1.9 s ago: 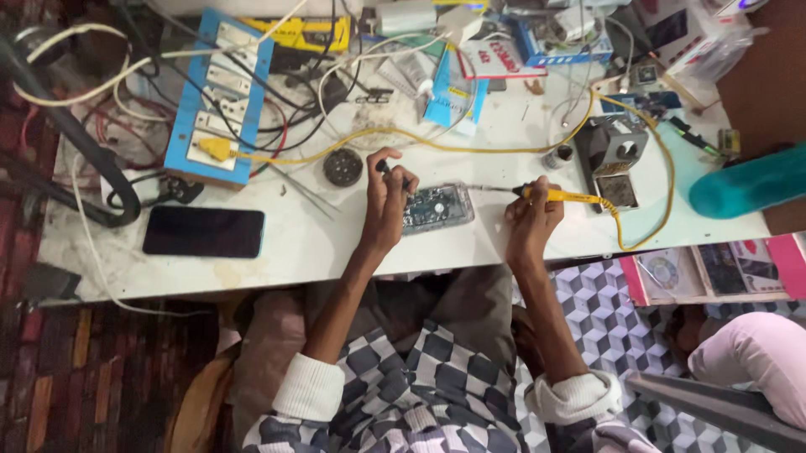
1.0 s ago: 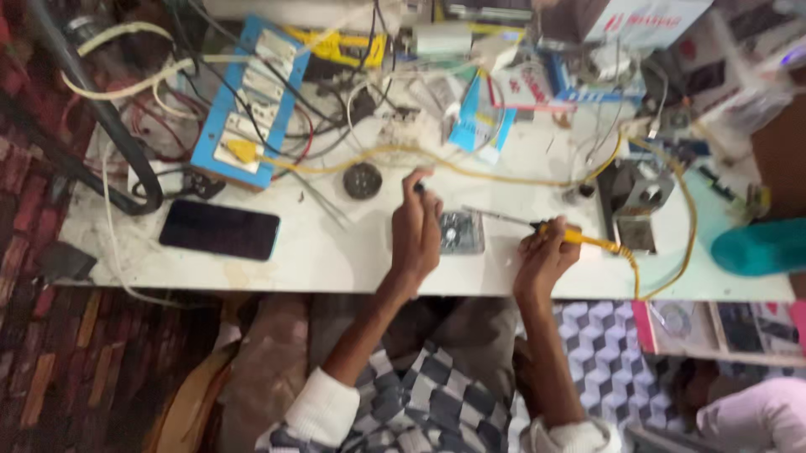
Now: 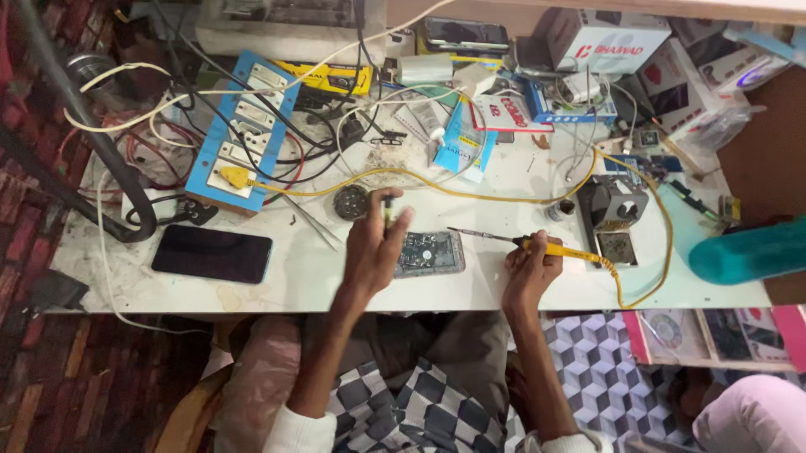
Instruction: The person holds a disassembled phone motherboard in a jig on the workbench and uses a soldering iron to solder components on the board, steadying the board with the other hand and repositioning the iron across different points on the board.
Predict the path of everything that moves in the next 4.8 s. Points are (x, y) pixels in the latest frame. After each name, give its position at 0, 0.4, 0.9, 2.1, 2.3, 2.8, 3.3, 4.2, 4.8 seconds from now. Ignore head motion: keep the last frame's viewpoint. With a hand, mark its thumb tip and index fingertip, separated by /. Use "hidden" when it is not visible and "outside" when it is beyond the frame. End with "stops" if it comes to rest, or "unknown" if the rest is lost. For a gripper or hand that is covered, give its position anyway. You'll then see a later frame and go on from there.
small black-capped screwdriver: (388, 211) (393, 242) (396, 247) (401, 236) (372, 206) (378, 223) (394, 203) (395, 210) (396, 209)
left hand: (410, 210)/(397, 190) (410, 275)/(388, 218) (399, 265)/(390, 228) (393, 248)/(394, 225) (388, 205)/(398, 194) (390, 219)/(394, 210) (402, 204)/(410, 202) stops

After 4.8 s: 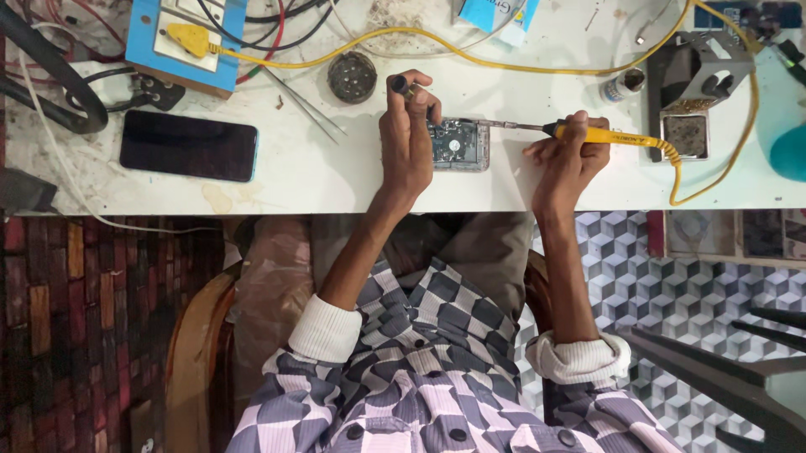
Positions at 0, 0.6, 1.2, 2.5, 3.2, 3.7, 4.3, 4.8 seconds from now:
small black-capped screwdriver: (405, 89) (407, 90) (420, 100) (417, 88) stops
left hand: (417, 89)/(426, 84) (419, 91)/(428, 86) (432, 97)/(438, 93) stops
right hand: (585, 113)/(568, 131) (588, 115)/(571, 129) (574, 114)/(561, 129) (584, 111)/(569, 130) (598, 114)/(584, 128) stops

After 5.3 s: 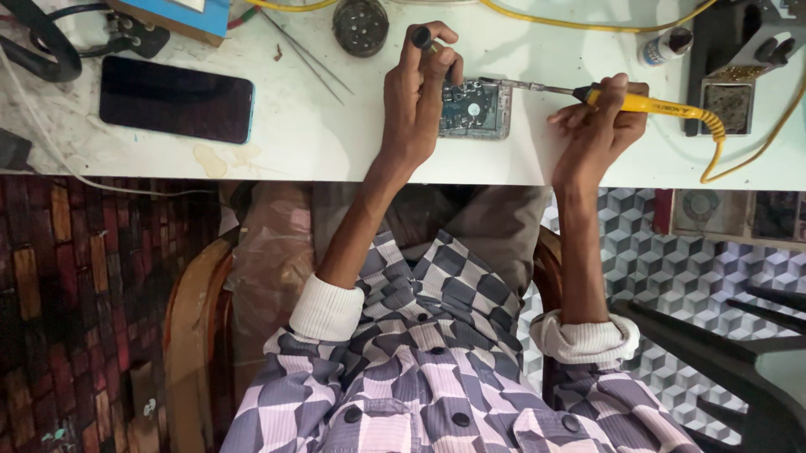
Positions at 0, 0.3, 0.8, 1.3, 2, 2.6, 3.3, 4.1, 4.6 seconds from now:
yellow soldering iron: (628, 102) (624, 101) (620, 98) (631, 101) (646, 108) (648, 105) (638, 104) stops
left hand: (444, 49)/(454, 38) (442, 47)/(452, 37) (441, 48)/(450, 35) (444, 49)/(453, 37) (450, 54)/(455, 34) (454, 56)/(459, 54) (448, 51)/(454, 55) (451, 55)/(459, 45) (450, 54)/(456, 48)
right hand: (625, 80)/(603, 95) (620, 79)/(599, 93) (616, 78)/(596, 94) (631, 81)/(605, 98) (642, 93)/(620, 104) (642, 95)/(624, 102) (635, 88)/(615, 97) (629, 85)/(607, 100) (634, 91)/(610, 102)

